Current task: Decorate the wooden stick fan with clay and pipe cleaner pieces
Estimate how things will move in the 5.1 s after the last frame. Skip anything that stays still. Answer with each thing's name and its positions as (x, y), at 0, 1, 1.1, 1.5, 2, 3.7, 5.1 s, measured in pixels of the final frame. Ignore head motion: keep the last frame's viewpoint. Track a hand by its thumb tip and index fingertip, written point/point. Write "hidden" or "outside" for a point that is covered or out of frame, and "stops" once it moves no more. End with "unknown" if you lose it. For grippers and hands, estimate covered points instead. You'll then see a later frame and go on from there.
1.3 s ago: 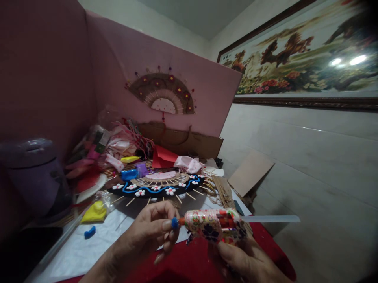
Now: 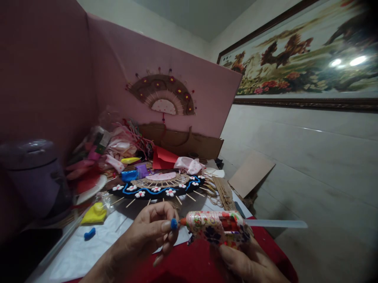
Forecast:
right hand: (219, 247)/(204, 248) (218, 248)/(199, 232) (218, 248)/(199, 230) (220, 250)/(199, 224) (219, 248)/(197, 223) (216, 250)/(195, 219) (219, 248)/(195, 219)

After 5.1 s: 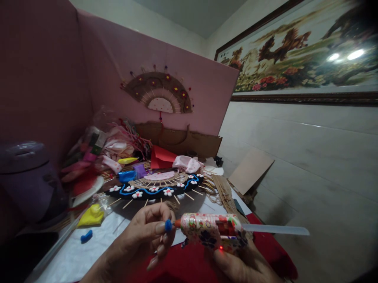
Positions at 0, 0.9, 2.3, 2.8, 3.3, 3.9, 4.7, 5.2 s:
floral-patterned hot glue gun: (213, 230) (233, 218) hidden (241, 220) (250, 190) (234, 209) (230, 208) (230, 208)
small blue clay ball: (168, 226) (170, 226) (170, 227) (173, 227) (171, 224) (170, 228) (87, 192) (84, 196)
left hand: (167, 223)/(167, 226) (171, 225)/(169, 226) (172, 224)/(169, 228) (174, 223)/(171, 226) (173, 221)/(169, 225) (170, 226)/(167, 230) (89, 192)/(88, 195) (85, 198)/(86, 199)
right hand: (216, 250)/(192, 219) (232, 235)/(209, 231) unknown

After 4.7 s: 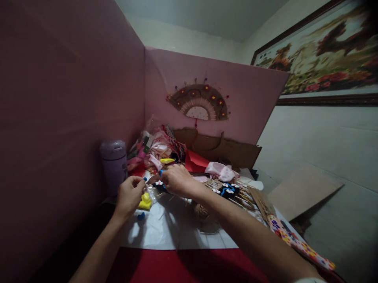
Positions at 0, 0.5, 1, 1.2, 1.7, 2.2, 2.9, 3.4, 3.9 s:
small blue clay ball: (145, 179) (141, 182) (144, 183) (146, 184) stops
left hand: (147, 179)/(145, 182) (142, 184)/(142, 185) (144, 185)/(145, 186) (145, 185)/(146, 186) (145, 188)/(146, 191) (145, 189)/(146, 192) (145, 189)/(147, 192) stops
right hand: (165, 183)/(163, 184) (156, 186)/(151, 188) (157, 185)/(150, 188) (157, 187)/(150, 188) (158, 187)/(151, 188) (156, 186)/(151, 188) (154, 186)/(150, 188) (154, 185)/(152, 185) (154, 184)/(151, 185)

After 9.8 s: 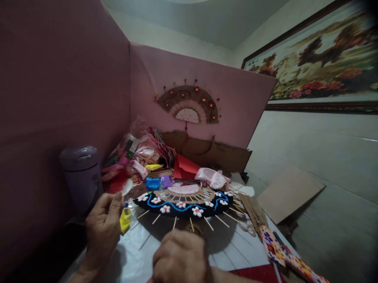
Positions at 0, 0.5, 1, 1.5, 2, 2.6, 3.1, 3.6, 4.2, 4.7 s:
folded red paper: (185, 167) (185, 167) (185, 167) (185, 167) (185, 167) (185, 167) (177, 166) (186, 155) (204, 151) (203, 151)
thin purple strip: hidden hidden hidden (178, 165) (179, 151) (161, 172) stops
left hand: (123, 195)/(122, 206) (123, 200)/(130, 208) (106, 200)/(115, 207) (109, 200)/(118, 208) (112, 199)/(120, 210) (118, 200)/(124, 211) (122, 202)/(126, 215) (122, 202)/(125, 215) (121, 203)/(125, 216) (123, 202)/(126, 212)
right hand: outside (187, 186)/(186, 183) (177, 183)/(177, 181) (183, 172)/(182, 172) (183, 150)/(186, 152) (187, 178)/(179, 176) (184, 184)/(185, 171) (201, 159)/(201, 158) (216, 157)/(216, 157) (215, 159)/(216, 159)

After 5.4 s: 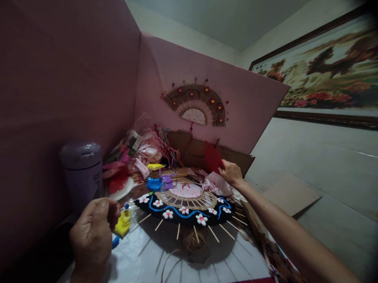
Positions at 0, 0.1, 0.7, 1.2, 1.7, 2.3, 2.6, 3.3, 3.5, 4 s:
folded red paper: (213, 157) (211, 158) (206, 157) (202, 158) (194, 162) stops
pale pink cloth: (217, 185) (217, 185) (217, 185) (217, 185) (212, 182) (218, 167) (219, 167) (216, 164) stops
left hand: (108, 202)/(114, 205) (110, 200)/(116, 205) (113, 198)/(117, 207) (112, 199)/(118, 207) (113, 199)/(119, 208) stops
right hand: (220, 165)/(220, 166) (220, 167)/(219, 166) (218, 167)/(219, 168) (212, 165)/(219, 168) (208, 178)/(209, 177) (227, 167)/(225, 163) (228, 166)/(226, 163) (224, 163)/(221, 160) (223, 163)/(220, 159) (224, 159)/(224, 158)

